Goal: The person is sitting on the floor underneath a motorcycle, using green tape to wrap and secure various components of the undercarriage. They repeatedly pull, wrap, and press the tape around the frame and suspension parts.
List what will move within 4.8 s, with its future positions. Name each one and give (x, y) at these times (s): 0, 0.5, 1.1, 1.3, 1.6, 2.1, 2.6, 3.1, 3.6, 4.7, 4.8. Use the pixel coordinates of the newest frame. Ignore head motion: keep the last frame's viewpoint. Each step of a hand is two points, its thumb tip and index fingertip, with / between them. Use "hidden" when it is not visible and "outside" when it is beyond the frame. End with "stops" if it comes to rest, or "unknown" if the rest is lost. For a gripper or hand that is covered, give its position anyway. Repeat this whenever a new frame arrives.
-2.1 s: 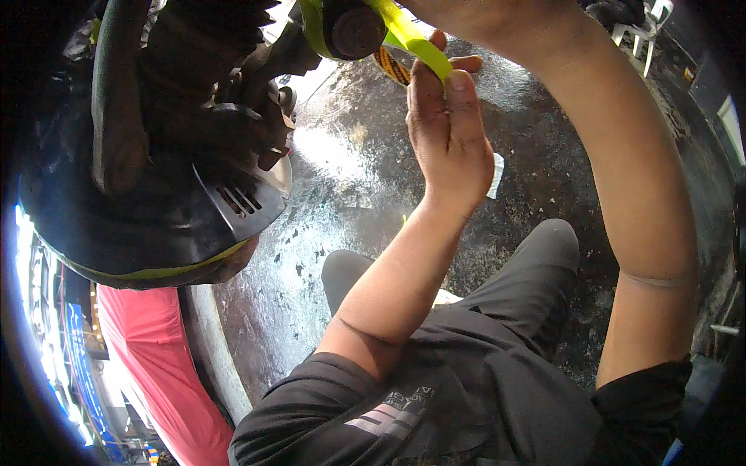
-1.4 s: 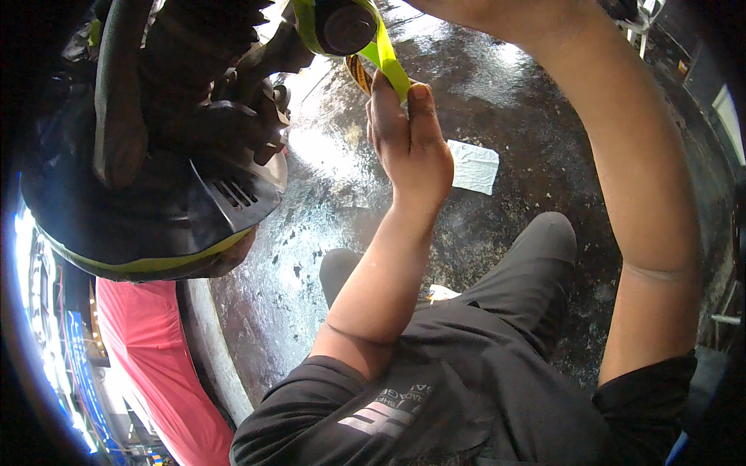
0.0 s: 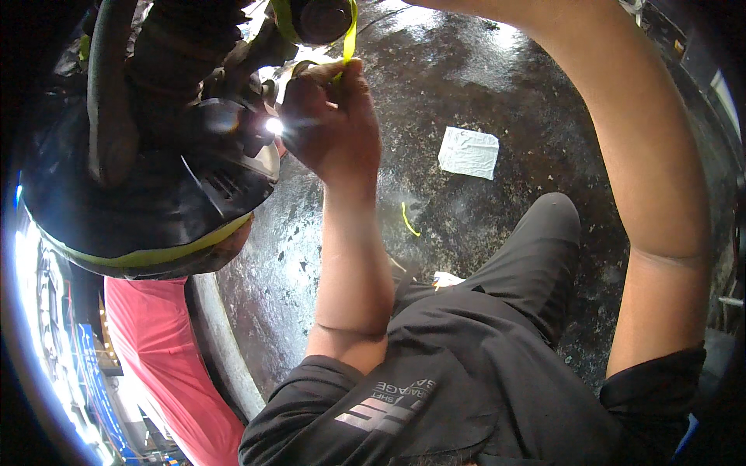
roll of green masking tape: (315, 73) (350, 65) (338, 70) (327, 71) (316, 73) (333, 76) (390, 85) (420, 84) (369, 86) stops
left hand: (356, 68)/(343, 74) (390, 68)/(370, 74) (379, 68)/(356, 82) (366, 67)/(351, 81) (356, 67)/(340, 82) (379, 73)/(359, 81) (375, 63)/(358, 57) (377, 43)/(359, 52) (366, 49)/(346, 56) (344, 47)/(325, 53) (344, 48)/(323, 53)

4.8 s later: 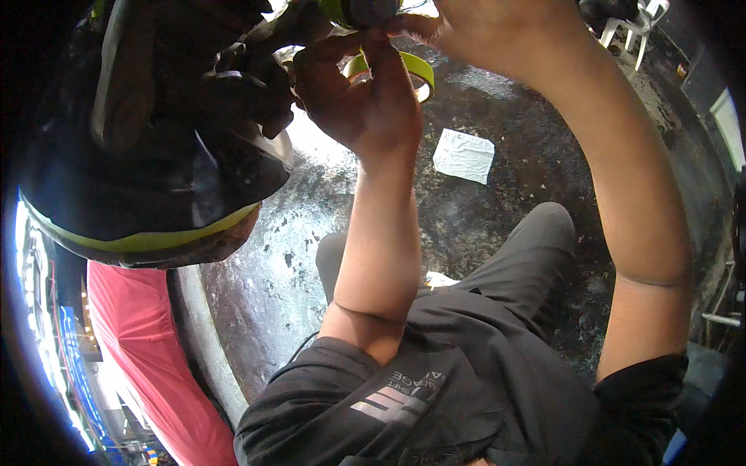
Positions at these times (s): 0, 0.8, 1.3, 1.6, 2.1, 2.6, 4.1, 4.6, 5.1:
roll of green masking tape: (392, 77) (430, 88) (392, 94) (382, 88) (413, 89) hidden (410, 103) (390, 106) (359, 106)
left hand: (375, 39)/(353, 41) (409, 92)/(415, 71) (392, 116)/(375, 104) (401, 130)/(367, 95) (401, 121)/(386, 105) (397, 126)/(380, 106) (377, 129)/(410, 109) (400, 149)/(383, 132) (379, 157)/(355, 125)
right hand: outside (424, 26)/outside (428, 29)/outside (437, 27)/(387, 2) (444, 33)/(390, 17) (437, 39)/(402, 25) (411, 96)/(395, 95) (404, 101)/(413, 77) (408, 66)/(344, 39)

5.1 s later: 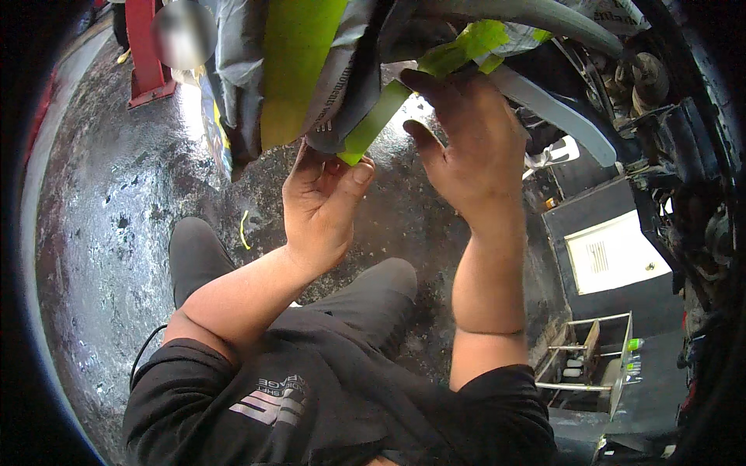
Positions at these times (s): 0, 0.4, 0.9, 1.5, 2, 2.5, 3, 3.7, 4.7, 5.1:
roll of green masking tape: (374, 122) (403, 85) (402, 96) (395, 82) (347, 92) (345, 70) (340, 49) (325, 92) (351, 44) (346, 50)
left hand: (362, 169)/(351, 131) (389, 178)/(372, 127) (429, 102)/(417, 82) (411, 91)/(407, 79) (399, 94)/(390, 87) (406, 81)/(396, 67) (397, 65)/(392, 56) (390, 87)/(384, 67) (412, 62)/(396, 31) (401, 65)/(398, 38)
right hand: (421, 122)/(420, 79) (439, 74)/(433, 43) (431, 59)/(427, 23) (470, 92)/(481, 71) (399, 139)/(423, 108) (393, 135)/(420, 99) (392, 127)/(415, 88) (379, 136)/(409, 92) (385, 132)/(399, 89) (377, 138)/(392, 91)

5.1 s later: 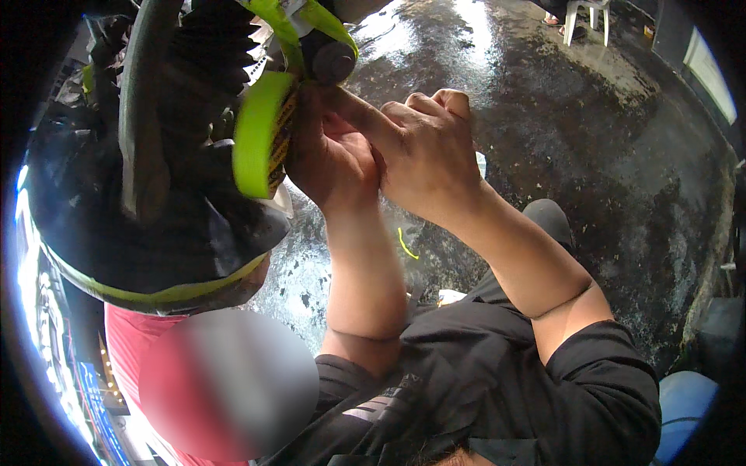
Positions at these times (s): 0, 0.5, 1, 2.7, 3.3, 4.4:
roll of green masking tape: (266, 134) (316, 142) outside hidden hidden (477, 236)
left hand: (310, 91)/(290, 74) (334, 91)/(317, 69) (356, 51)/(313, 37) (347, 6)/(329, 8) outside (471, 236)/(439, 200)
right hand: (382, 140)/(339, 105) (364, 110)/(317, 99) outside outside outside (486, 249)/(484, 214)

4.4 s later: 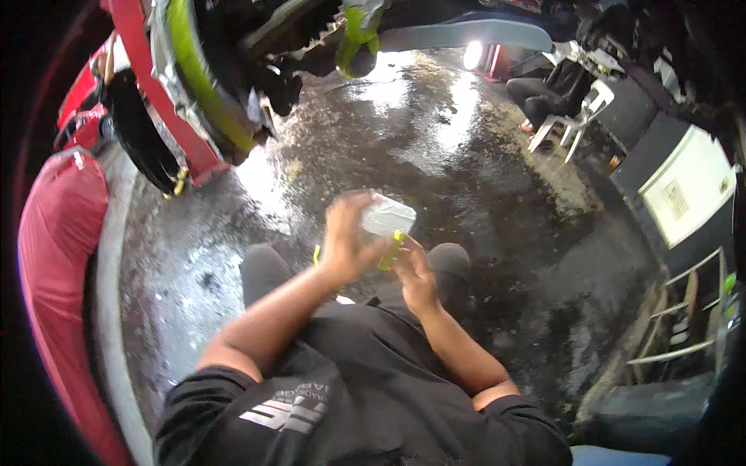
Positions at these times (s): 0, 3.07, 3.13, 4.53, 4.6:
left hand: (388, 236)/(374, 198) (342, 50)/(341, 34) (343, 49)/(342, 34) (336, 51)/(335, 39) (335, 48)/(332, 35)
right hand: (395, 263)/(401, 235) (366, 44)/(370, 42) (370, 42)/(373, 41) (363, 47)/(371, 48) (364, 46)/(371, 46)

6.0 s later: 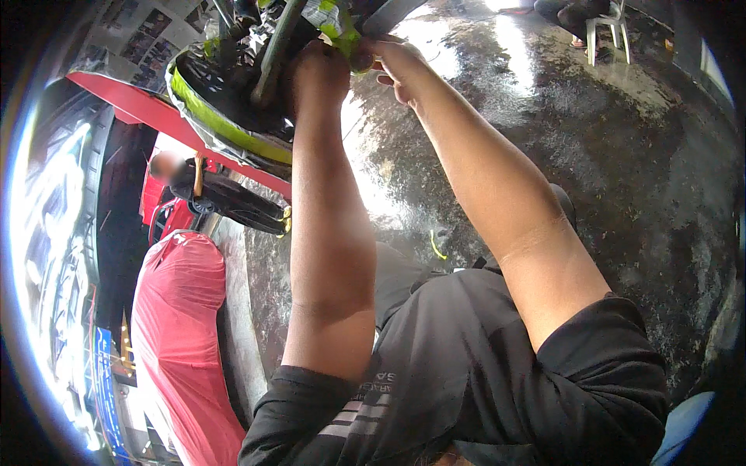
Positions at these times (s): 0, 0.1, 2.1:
left hand: (334, 49)/(326, 53) (335, 49)/(328, 51) (411, 156)/(386, 148)
right hand: (359, 43)/(359, 42) (361, 37)/(360, 42) (421, 125)/(415, 117)

